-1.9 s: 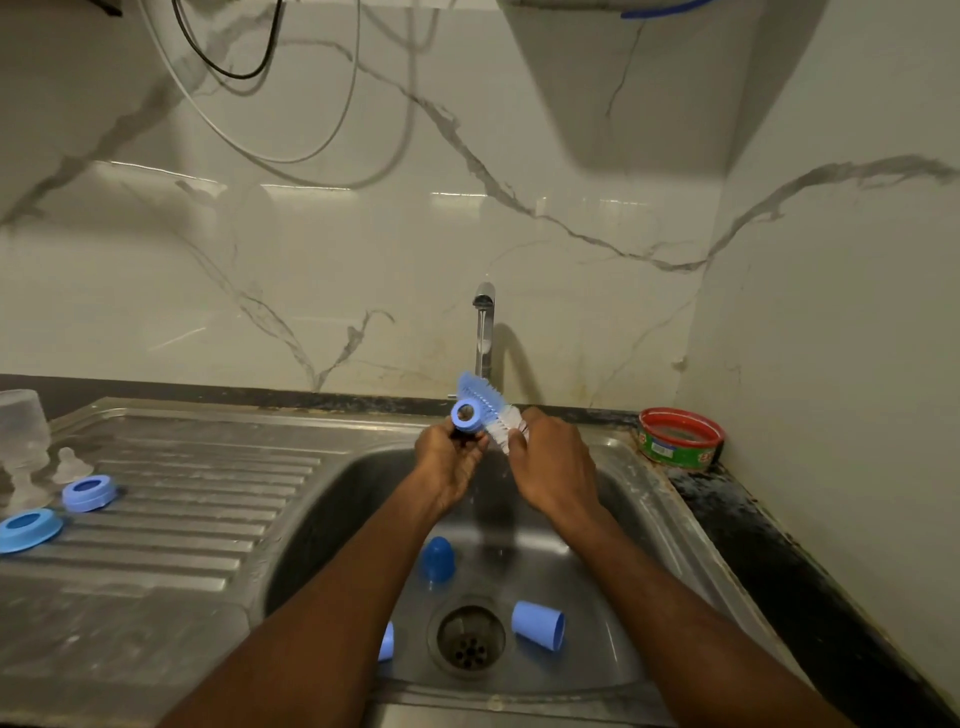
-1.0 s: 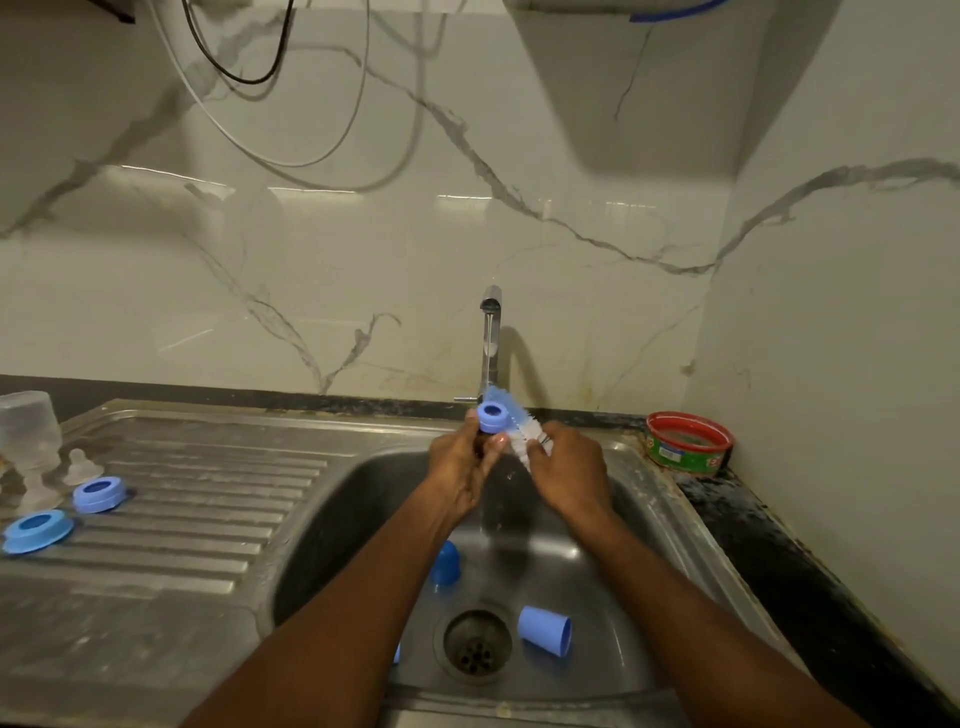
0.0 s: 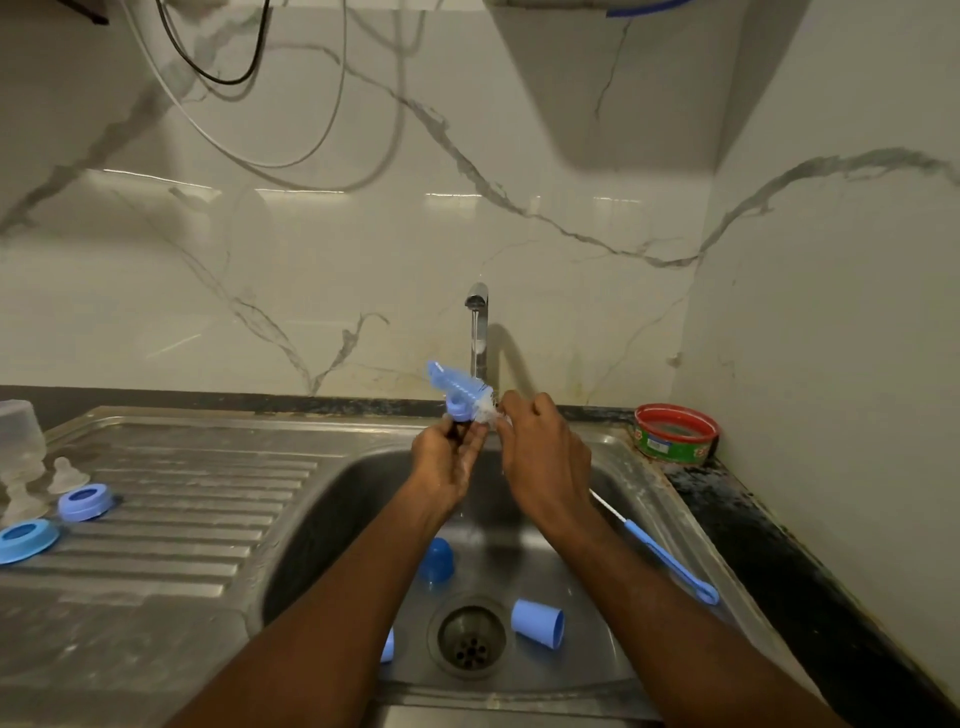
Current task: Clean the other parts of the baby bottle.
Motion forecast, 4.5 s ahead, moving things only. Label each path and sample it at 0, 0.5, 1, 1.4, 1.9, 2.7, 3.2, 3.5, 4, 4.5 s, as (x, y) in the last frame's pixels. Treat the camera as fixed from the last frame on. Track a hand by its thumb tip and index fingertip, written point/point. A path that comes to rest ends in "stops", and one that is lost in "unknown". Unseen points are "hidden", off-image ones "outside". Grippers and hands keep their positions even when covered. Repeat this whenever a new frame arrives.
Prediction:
blue and white bottle brush: (471, 392) (480, 406) (513, 410) (529, 430) (517, 430) (504, 441) (509, 432) (502, 451) (518, 439) (521, 442)
light blue bottle collar ring: (459, 407) (465, 424) (483, 428) (485, 436) (473, 420) (465, 424) (467, 438) (466, 442) (479, 447) (474, 441)
left hand: (458, 417)/(474, 410) (462, 419)/(476, 419) (474, 424)/(484, 429) (481, 429)/(477, 426) (466, 406)/(483, 422) (455, 405)/(474, 423) (454, 414)/(477, 431) (456, 419)/(474, 436) (471, 429)/(485, 443) (469, 427)/(484, 438)
right hand: (500, 416)/(504, 397) (506, 422)/(511, 413) (533, 426)/(544, 411) (555, 437)/(564, 428) (539, 438)/(548, 421) (526, 441)/(534, 425) (533, 428)/(545, 419) (524, 449)/(536, 439) (544, 433)/(558, 422) (547, 442)/(565, 438)

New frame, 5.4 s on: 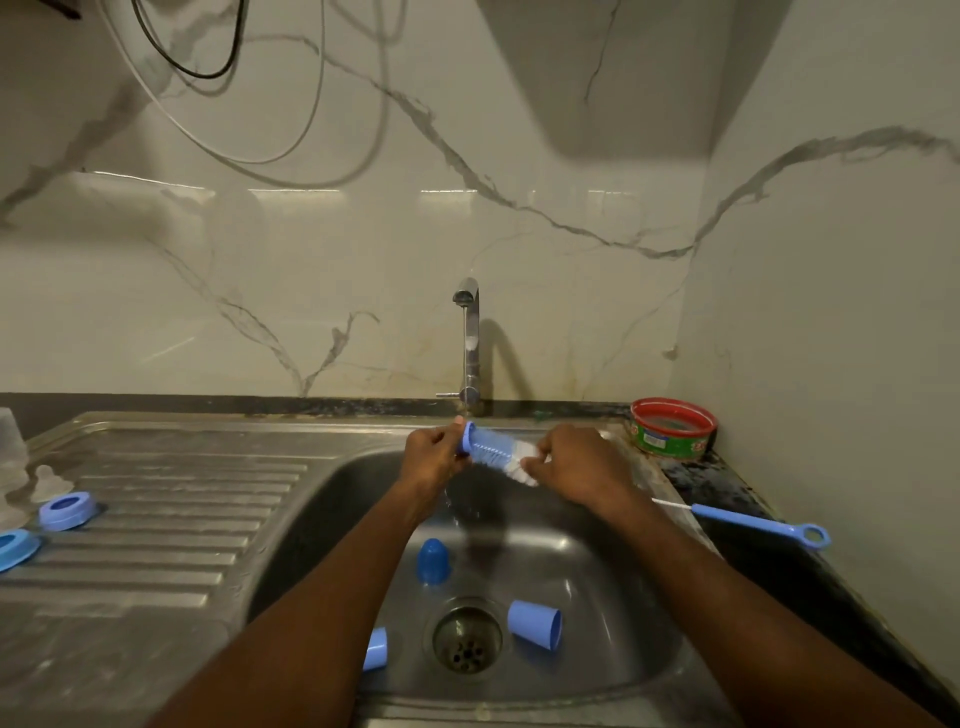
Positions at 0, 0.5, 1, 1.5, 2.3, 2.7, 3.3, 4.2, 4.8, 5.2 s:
blue and white bottle brush: (504, 452) (528, 450) (508, 492) (508, 518) (234, 434) (157, 447) (284, 443) (507, 527) (518, 514) (481, 423)
light blue bottle collar ring: (468, 437) (478, 438) (450, 485) (424, 526) (177, 440) (127, 465) (120, 479) stops
translucent blue dome cap: (434, 560) (434, 560) (434, 560) (434, 560) (434, 560) (434, 560) (434, 560) (438, 558) (482, 439) (471, 447)
left hand: (463, 422)/(472, 433) (494, 452)/(485, 423) (460, 494)/(451, 482) (435, 513)/(420, 505) (182, 442)/(164, 443) (120, 463)/(97, 452) (235, 456)/(228, 417) (430, 574)/(446, 536) (493, 441)/(483, 417) (472, 429)/(477, 429)
right hand: (525, 458)/(541, 455) (547, 450)/(562, 446) (530, 482)/(550, 465) (529, 495)/(545, 479) (259, 437)/(294, 433) (185, 454)/(208, 445) (316, 444)/(334, 439) (538, 510)/(543, 501) (545, 499)/(552, 486) (505, 434)/(518, 425)

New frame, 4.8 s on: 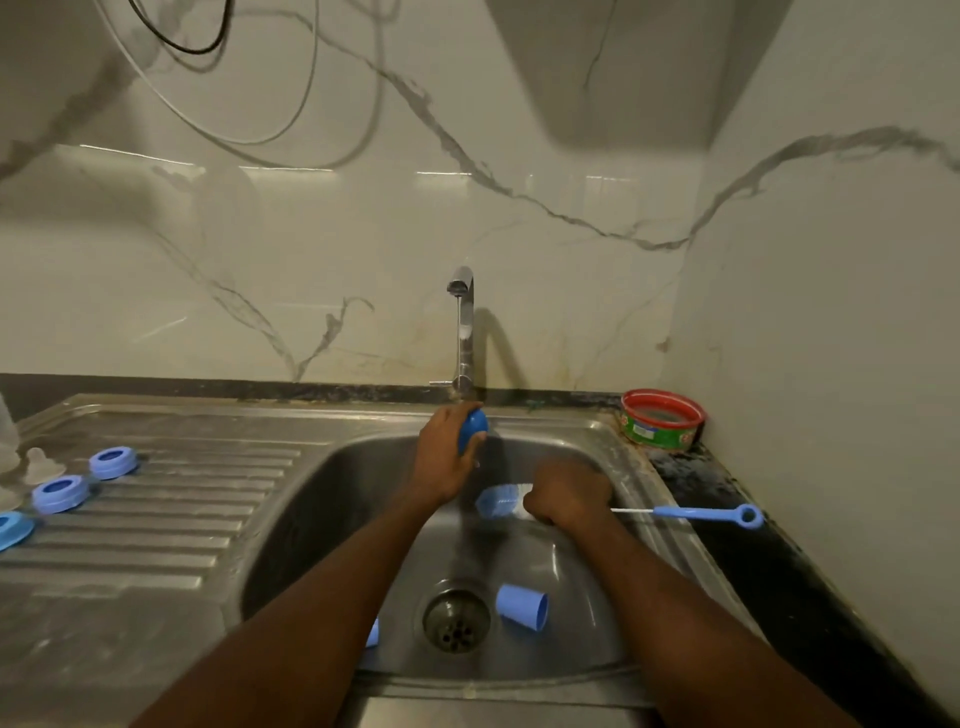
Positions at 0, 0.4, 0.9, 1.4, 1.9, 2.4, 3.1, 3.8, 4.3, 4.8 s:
blue and white bottle brush: (509, 501) (473, 412) (480, 400) (477, 400) (471, 412) (464, 413) (488, 398) (508, 400) (504, 389) (488, 384)
translucent blue dome cap: (474, 428) (463, 436) (478, 433) (462, 424) (455, 431) (448, 427) (469, 426) (487, 414) (479, 406) (465, 392)
left hand: (485, 430)/(476, 406) (464, 418)/(469, 418) (471, 416)/(483, 417) (454, 403)/(475, 411) (453, 414)/(466, 416) (473, 442)/(451, 409) (462, 415)/(474, 411) (478, 406)/(498, 410) (474, 400)/(490, 407) (452, 388)/(472, 393)
right hand: (535, 488)/(542, 474) (496, 423)/(510, 415) (505, 418)/(518, 407) (499, 418)/(509, 411) (493, 424)/(501, 422) (493, 423)/(498, 410) (513, 409)/(527, 407) (515, 419)/(513, 432) (507, 408)/(507, 418) (506, 404)/(516, 407)

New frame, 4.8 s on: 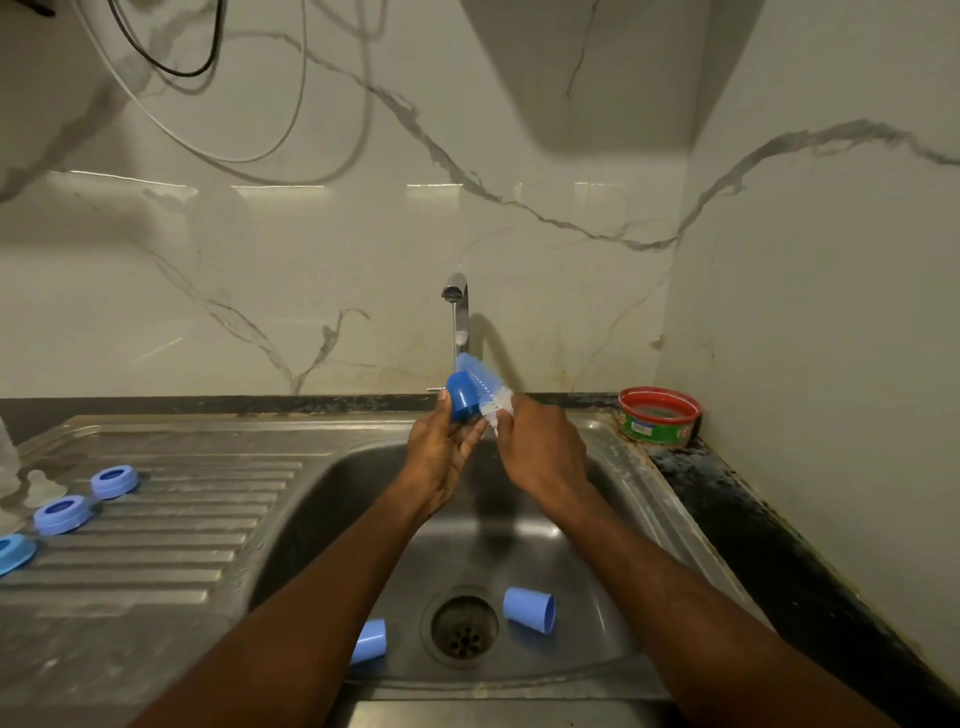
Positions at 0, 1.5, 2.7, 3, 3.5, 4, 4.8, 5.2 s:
blue and white bottle brush: (486, 387) (494, 440) (489, 463) (496, 448) (491, 452) (485, 471) (478, 455) (497, 455)
translucent blue dome cap: (463, 396) (440, 446) (458, 451) (460, 449) (453, 444) (451, 467) (449, 454) (461, 456)
left hand: (450, 392)/(470, 397) (462, 463)/(447, 423) (468, 471)/(461, 434) (472, 471)/(468, 431) (464, 467)/(458, 427) (464, 487)/(450, 445) (469, 481)/(456, 432) (470, 482)/(470, 439)
right hand: (504, 405)/(515, 409) (520, 439)/(528, 429) (508, 468)/(524, 468) (518, 450)/(537, 449) (512, 453)/(529, 453) (498, 477)/(517, 472) (489, 460)/(513, 446) (508, 449)/(534, 450)

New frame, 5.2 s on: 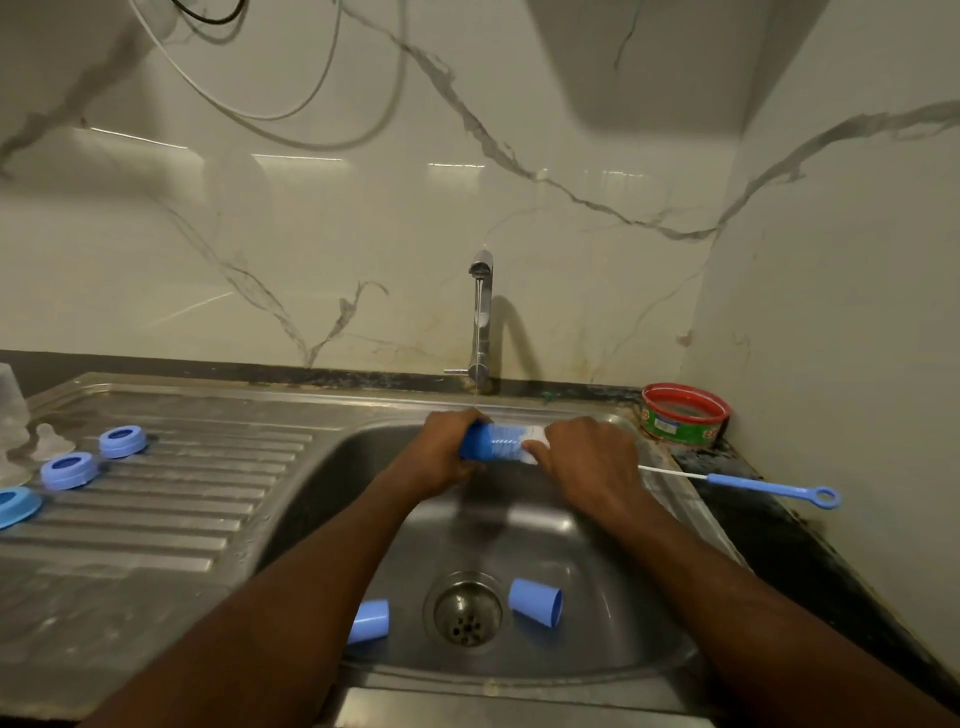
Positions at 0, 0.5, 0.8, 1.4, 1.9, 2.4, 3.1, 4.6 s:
blue and white bottle brush: (514, 443) (519, 429) (508, 429) (503, 432) (516, 428) (513, 439) (537, 466) (531, 464)
translucent blue dome cap: (475, 441) (484, 428) (471, 429) (462, 427) (476, 421) (465, 433) (475, 423) (477, 433)
left hand: (483, 468)/(486, 424) (485, 453)/(489, 407) (488, 458)/(482, 406) (473, 445)/(473, 401) (481, 442)/(481, 398) (483, 450)/(473, 412) (484, 437)/(463, 417) (486, 446)/(483, 400)
right hand: (526, 437)/(553, 440) (530, 432)/(562, 436) (521, 433)/(546, 429) (515, 440)/(537, 426) (530, 432)/(559, 432) (538, 429)/(560, 436) (549, 458)/(573, 451) (546, 461)/(569, 449)

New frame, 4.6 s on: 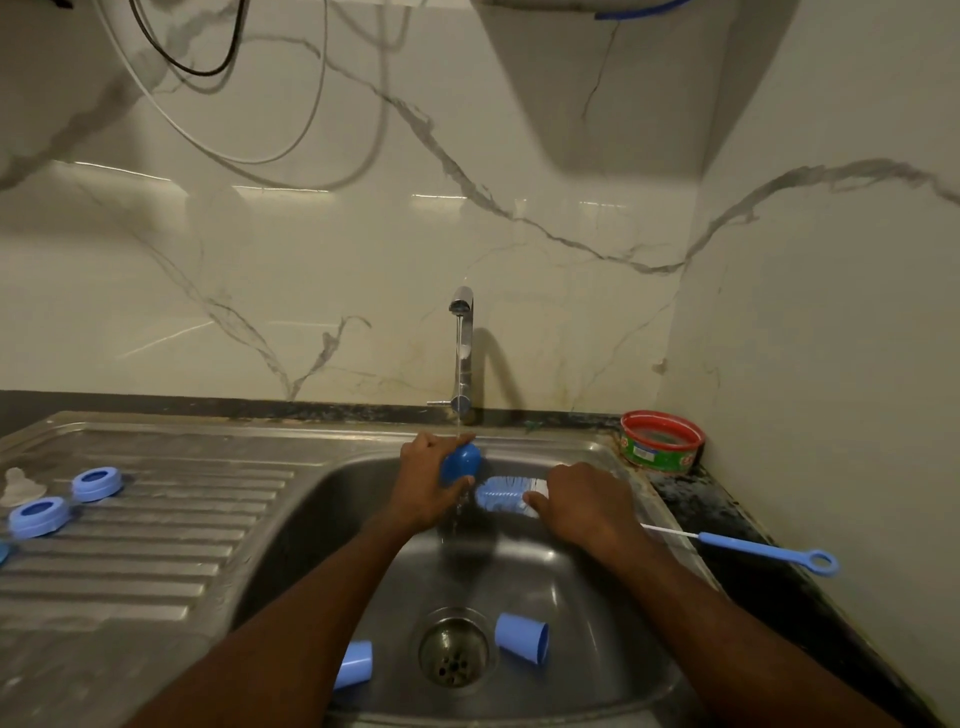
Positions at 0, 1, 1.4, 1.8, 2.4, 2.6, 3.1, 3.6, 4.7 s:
blue and white bottle brush: (514, 495) (483, 471) (486, 487) (461, 493) (93, 503) (85, 525) (288, 488) (447, 552) (492, 544)
translucent blue dome cap: (461, 464) (421, 434) (415, 491) (379, 480) (37, 518) (35, 543) (23, 554) stops
light blue cylindrical bottle cap: (354, 663) (354, 663) (354, 663) (354, 663) (354, 663) (354, 663) (354, 663) (354, 663) (473, 443)
left hand: (470, 477)/(466, 432) (435, 453)/(412, 417) (423, 513)/(403, 475) (388, 504)/(376, 458) (28, 541)/(1, 492) (32, 566)/(5, 515) (195, 484)/(190, 472) (359, 648)/(361, 598) (472, 432)/(468, 425)
right hand: (528, 492)/(551, 479) (506, 478)/(521, 465) (510, 497)/(525, 488) (483, 498)/(502, 494) (129, 500)/(168, 486) (126, 526)/(160, 501) (318, 492)/(346, 478) (482, 558)/(486, 548) (520, 537)/(528, 534)

